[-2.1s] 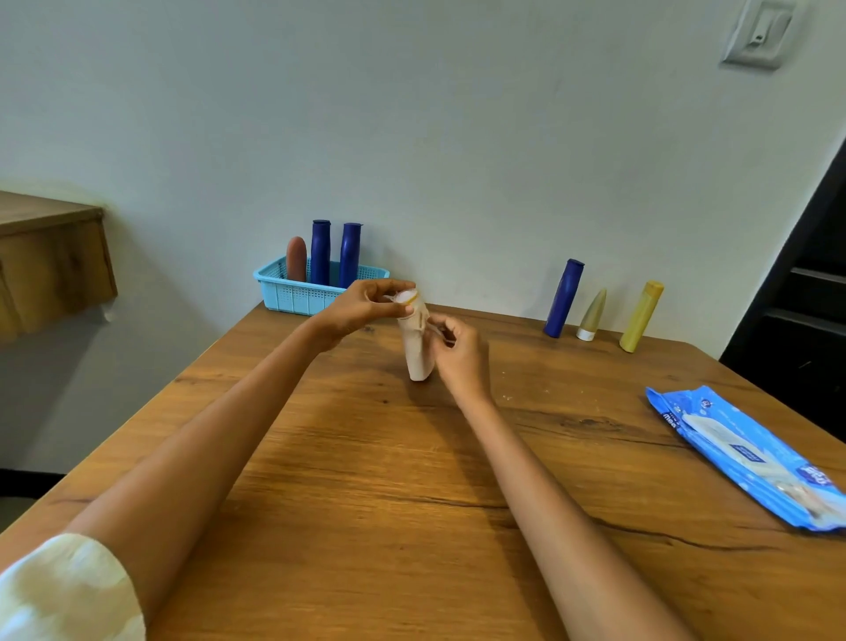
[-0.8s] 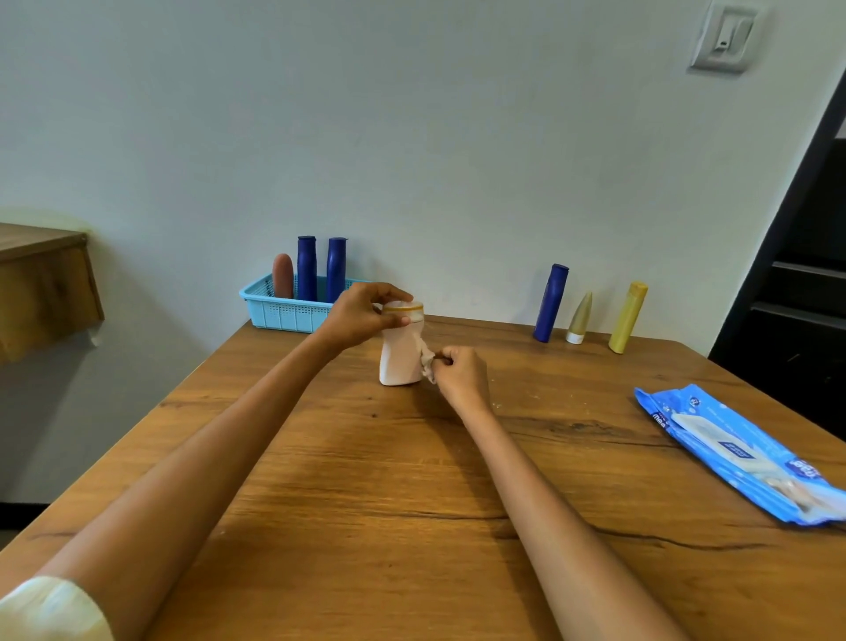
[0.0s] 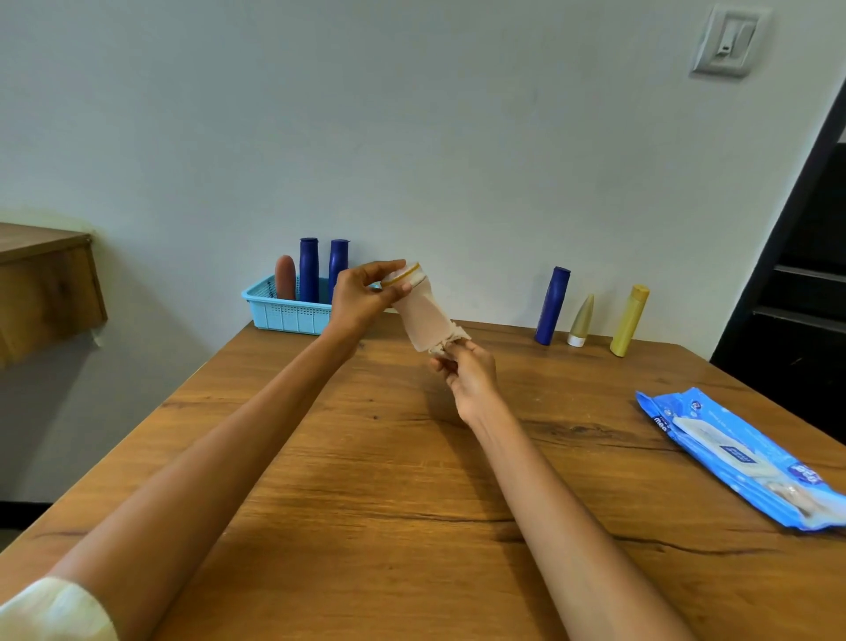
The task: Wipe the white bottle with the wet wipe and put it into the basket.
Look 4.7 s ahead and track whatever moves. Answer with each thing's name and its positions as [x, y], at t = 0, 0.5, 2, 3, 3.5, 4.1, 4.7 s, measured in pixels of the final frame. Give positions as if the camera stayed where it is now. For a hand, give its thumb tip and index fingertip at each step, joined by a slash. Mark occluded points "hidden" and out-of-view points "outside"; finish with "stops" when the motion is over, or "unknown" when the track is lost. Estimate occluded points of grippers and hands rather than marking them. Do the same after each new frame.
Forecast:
white bottle: [422, 311] [422, 320] [425, 349] [418, 356] [411, 354] [410, 354] [405, 346]
crumpled wet wipe: [449, 342] [457, 349] [447, 326] [439, 327] [432, 325] [432, 325] [419, 337]
left hand: [407, 282]/[400, 261] [415, 294]/[408, 273] [423, 323]/[427, 306] [420, 323]/[420, 311] [415, 330]/[411, 296] [419, 329]/[409, 300] [414, 313]/[393, 297]
right hand: [445, 347]/[437, 339] [454, 356]/[448, 346] [425, 326]/[439, 307] [441, 324]/[443, 314] [438, 324]/[443, 310] [434, 327]/[429, 318] [421, 342]/[415, 336]

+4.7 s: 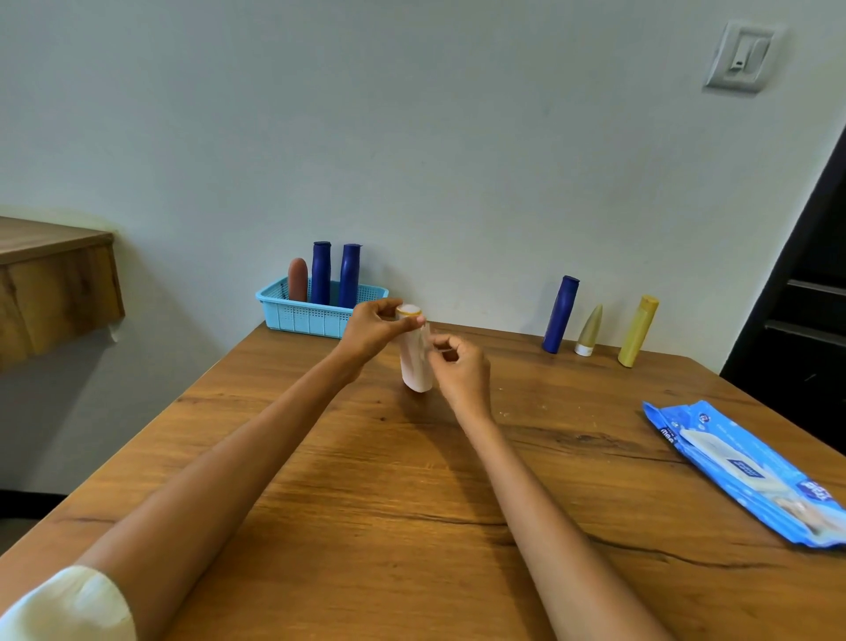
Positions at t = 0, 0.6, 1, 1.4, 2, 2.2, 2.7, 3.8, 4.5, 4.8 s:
white bottle: [414, 350] [415, 351] [422, 344] [423, 340] [415, 332] [403, 322] [422, 343] [416, 338] [423, 331] [421, 325]
crumpled wet wipe: [428, 341] [430, 350] [434, 328] [456, 340] [426, 335] [441, 351] [436, 316] [436, 348] [447, 351] [446, 357]
left hand: [423, 318]/[403, 302] [418, 320]/[406, 298] [424, 315]/[412, 292] [413, 307]/[406, 287] [408, 301]/[397, 288] [385, 286]/[376, 278] [413, 305]/[409, 286] [406, 303]/[400, 283] [422, 303]/[409, 271] [422, 303]/[410, 271]
right hand: [429, 347]/[424, 340] [438, 353]/[428, 344] [437, 331]/[435, 315] [462, 344]/[456, 332] [434, 341]/[421, 329] [455, 350]/[443, 349] [426, 342]/[435, 304] [431, 347]/[438, 330] [424, 354]/[429, 356] [427, 354]/[432, 361]

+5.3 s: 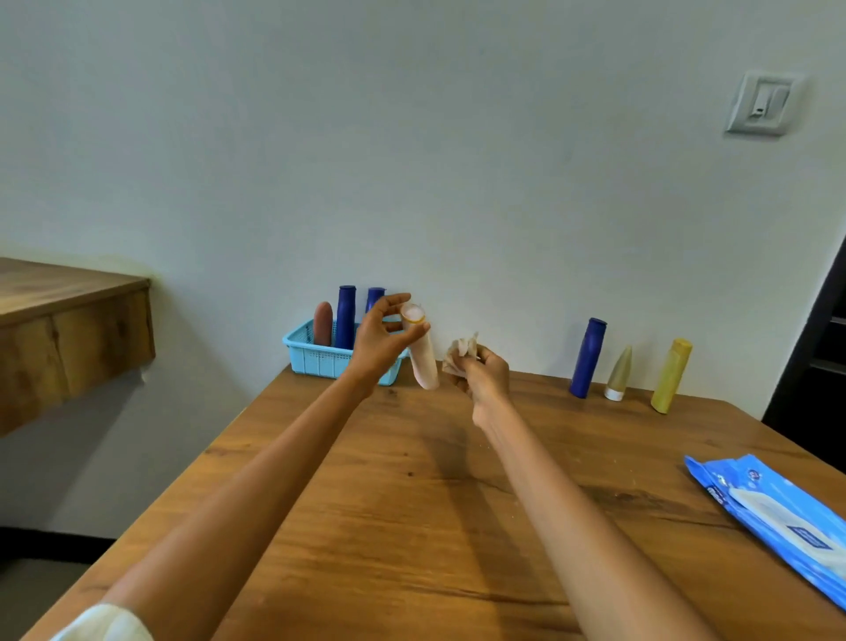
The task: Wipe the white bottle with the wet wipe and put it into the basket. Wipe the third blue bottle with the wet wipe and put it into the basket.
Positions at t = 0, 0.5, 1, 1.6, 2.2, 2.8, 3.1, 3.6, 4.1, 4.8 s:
white bottle: [420, 349] [399, 310] [394, 331] stops
crumpled wet wipe: [461, 353] [420, 312] [421, 330] [431, 328] [579, 330] [628, 330] [598, 340] [528, 362] [500, 360] [445, 282]
dark blue bottle: [587, 358] [587, 358] [587, 358] [587, 358] [587, 358] [585, 360] [563, 354] [489, 396] [477, 401] [455, 331]
left hand: [425, 323]/[409, 295] [416, 298]/[419, 273] [405, 318]/[413, 289] [410, 317]/[414, 284] [542, 328]/[538, 316] [600, 332]/[598, 319] [574, 321]/[565, 308] [485, 350]/[496, 330] [464, 353]/[467, 335] [436, 274]/[437, 251]
right hand: [452, 350]/[450, 347] [417, 300]/[414, 308] [417, 320]/[416, 322] [430, 319]/[433, 316] [585, 331]/[580, 322] [631, 324]/[625, 320] [606, 337]/[599, 327] [534, 359]/[528, 348] [500, 358]/[505, 336] [443, 278]/[446, 261]

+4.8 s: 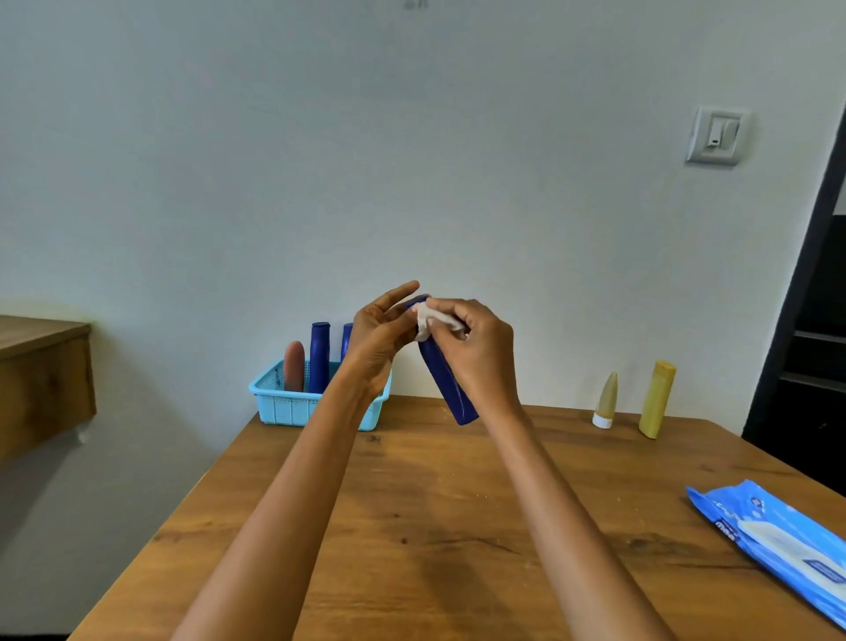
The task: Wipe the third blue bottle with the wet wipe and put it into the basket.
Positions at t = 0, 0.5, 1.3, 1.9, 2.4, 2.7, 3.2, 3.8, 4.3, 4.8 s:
crumpled wet wipe: [434, 320] [446, 340] [442, 348] [441, 339] [435, 349] [465, 362] [471, 369] [461, 355] [443, 368] [468, 362]
dark blue bottle: [446, 371] [446, 365] [436, 358] [443, 359] [430, 354] [424, 349] [424, 348] [425, 348] [421, 345] [424, 353]
left hand: [423, 311]/[422, 286] [423, 306]/[419, 283] [407, 301]/[402, 278] [409, 302]/[404, 282] [400, 301]/[393, 281] [387, 304]/[379, 285] [387, 302]/[373, 281] [389, 302]/[374, 281] [388, 305]/[373, 286] [387, 307]/[378, 292]
right hand: [431, 316]/[434, 298] [434, 330]/[437, 319] [435, 344]/[438, 333] [433, 342]/[434, 317] [425, 350]/[423, 328] [449, 363]/[448, 361] [454, 372]/[451, 371] [451, 355]/[448, 344] [438, 364]/[436, 347] [463, 356]/[461, 340]

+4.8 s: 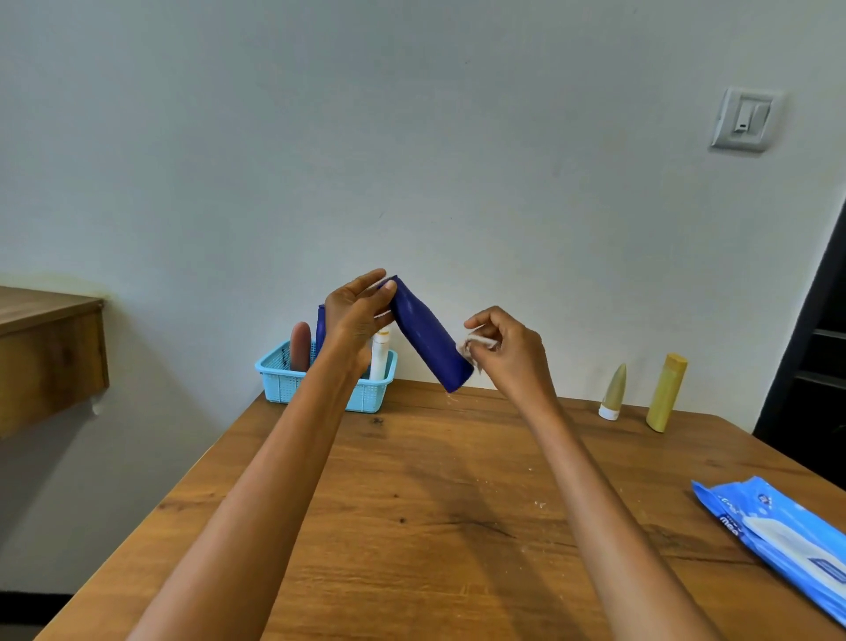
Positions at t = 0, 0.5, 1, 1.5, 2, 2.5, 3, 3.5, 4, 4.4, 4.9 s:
crumpled wet wipe: [473, 348] [474, 321] [472, 319] [473, 380] [478, 350] [486, 359] [482, 411] [469, 372] [466, 365] [468, 419] [468, 418]
dark blue bottle: [428, 336] [465, 361] [464, 372] [447, 372] [465, 379] [467, 407] [459, 412] [448, 416] [441, 413] stops
left hand: [393, 289]/[384, 274] [449, 305]/[443, 282] [449, 313]/[442, 290] [434, 319]/[424, 299] [455, 323]/[449, 299] [463, 357]/[472, 325] [467, 368]/[474, 344] [464, 355]/[460, 351] [448, 355]/[453, 344] stops
right hand: [469, 341]/[467, 325] [473, 315]/[475, 305] [475, 315]/[475, 297] [472, 366]/[466, 363] [480, 338]/[472, 333] [488, 361]/[482, 341] [482, 404]/[476, 397] [468, 366]/[468, 355] [466, 355]/[466, 344] [460, 406]/[464, 401] [459, 404]/[468, 398]

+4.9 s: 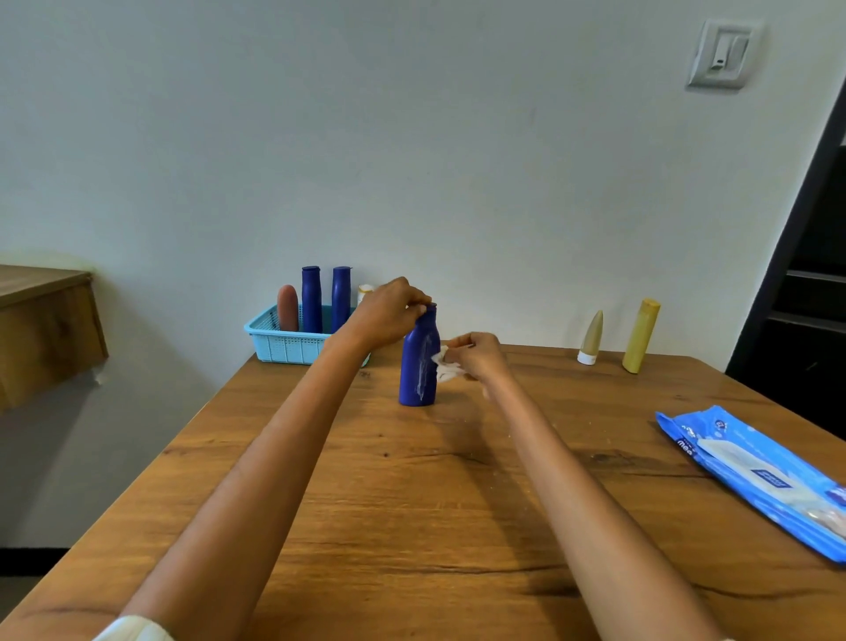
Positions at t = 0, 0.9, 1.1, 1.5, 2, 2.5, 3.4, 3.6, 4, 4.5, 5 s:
crumpled wet wipe: [447, 365] [426, 315] [420, 342] [426, 316] [414, 322] [414, 336] [434, 377] [421, 353] [430, 360] [443, 329] [446, 341]
left hand: [421, 303]/[427, 297] [412, 278]/[418, 292] [407, 279]/[422, 300] [408, 282]/[420, 299] [409, 299]/[415, 300] [417, 304]/[416, 299] [400, 315]/[396, 311] [407, 315]/[403, 311] [398, 325]/[399, 311] [397, 324]/[401, 312] [402, 325]/[407, 309]
right hand: [438, 352]/[446, 346] [422, 312]/[430, 307] [415, 342]/[420, 339] [427, 315]/[430, 308] [413, 315]/[412, 308] [413, 332]/[410, 328] [440, 380]/[429, 372] [428, 351]/[418, 350] [434, 357]/[428, 350] [451, 324]/[445, 314] [441, 335]/[438, 321]

